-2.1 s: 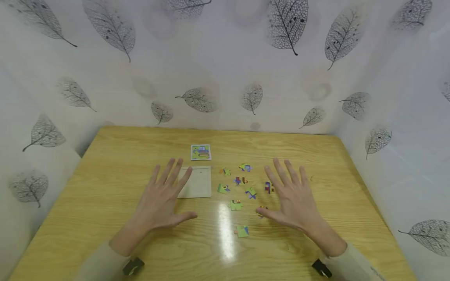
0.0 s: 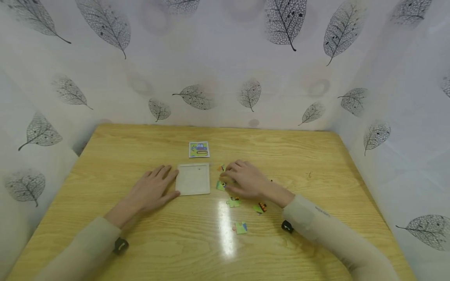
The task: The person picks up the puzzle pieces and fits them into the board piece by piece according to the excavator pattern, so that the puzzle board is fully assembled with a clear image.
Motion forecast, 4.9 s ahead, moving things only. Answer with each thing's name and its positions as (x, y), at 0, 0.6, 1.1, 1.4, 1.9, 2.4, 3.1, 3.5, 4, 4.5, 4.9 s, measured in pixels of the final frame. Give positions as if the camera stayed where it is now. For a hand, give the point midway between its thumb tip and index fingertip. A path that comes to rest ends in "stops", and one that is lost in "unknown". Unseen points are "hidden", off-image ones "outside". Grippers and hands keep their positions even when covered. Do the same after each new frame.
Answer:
green corner puzzle piece with black dot: (221, 186) (221, 186) (223, 186) (222, 185) (221, 186) (218, 185) (199, 175) (190, 173) (184, 171) stops
right hand: (222, 182) (221, 186) (224, 185) (223, 186) (223, 185) (220, 182) (201, 172) (191, 170) (187, 169) stops

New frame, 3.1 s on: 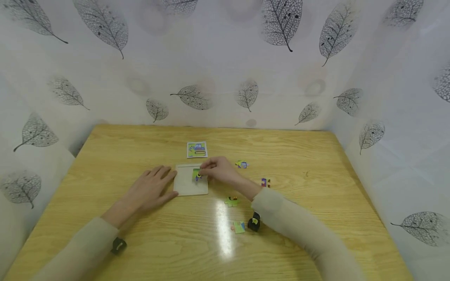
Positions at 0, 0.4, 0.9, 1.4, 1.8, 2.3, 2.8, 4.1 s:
green corner puzzle piece with black dot: (197, 175) (188, 173) (182, 171) stops
right hand: (199, 172) (189, 170) (185, 169) (183, 168) (184, 169) (184, 169) (187, 168) (242, 160)

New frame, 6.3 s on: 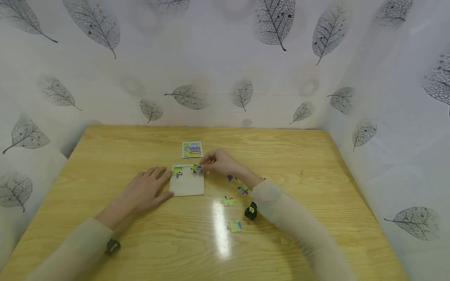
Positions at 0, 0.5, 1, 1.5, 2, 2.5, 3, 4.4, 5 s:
green puzzle piece with blue cab window: (197, 169) (190, 172) stops
right hand: (201, 168) (192, 171) (189, 170) (189, 169) (188, 172) (189, 170) (212, 156) (245, 181) (243, 188)

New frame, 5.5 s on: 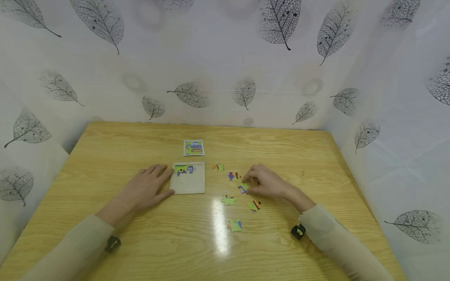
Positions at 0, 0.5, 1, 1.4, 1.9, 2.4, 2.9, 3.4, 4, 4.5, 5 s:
green corner puzzle piece with blue stripe: (243, 188) (242, 190) (228, 178) (211, 173) (199, 169) stops
right hand: (244, 189) (243, 187) (230, 176) (214, 171) (202, 167) (199, 168) (198, 168) (198, 170) (196, 172) (195, 172) (202, 168)

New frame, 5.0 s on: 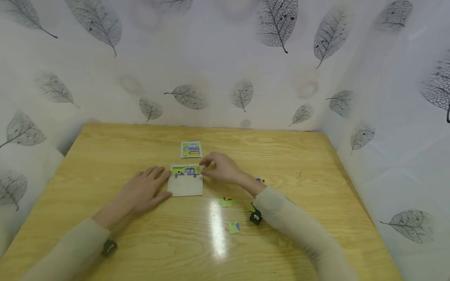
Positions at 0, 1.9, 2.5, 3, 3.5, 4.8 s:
green puzzle piece with orange tab: hidden (217, 167) (217, 170) (217, 169) (215, 169) (192, 177)
right hand: (200, 170) (220, 169) (216, 170) (217, 170) (217, 170) (196, 174)

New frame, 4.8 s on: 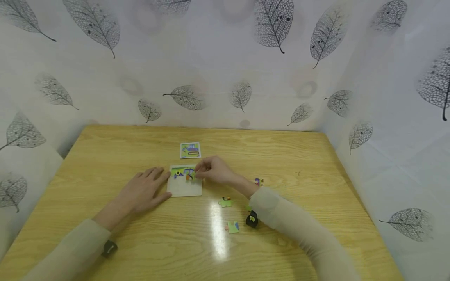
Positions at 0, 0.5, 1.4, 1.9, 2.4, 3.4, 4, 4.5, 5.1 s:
green puzzle piece with orange tab: (191, 177) (179, 178) (175, 178) stops
right hand: (194, 174) (183, 177) (179, 177) (180, 177) (179, 179) (177, 180) (177, 181) (182, 178) (216, 171)

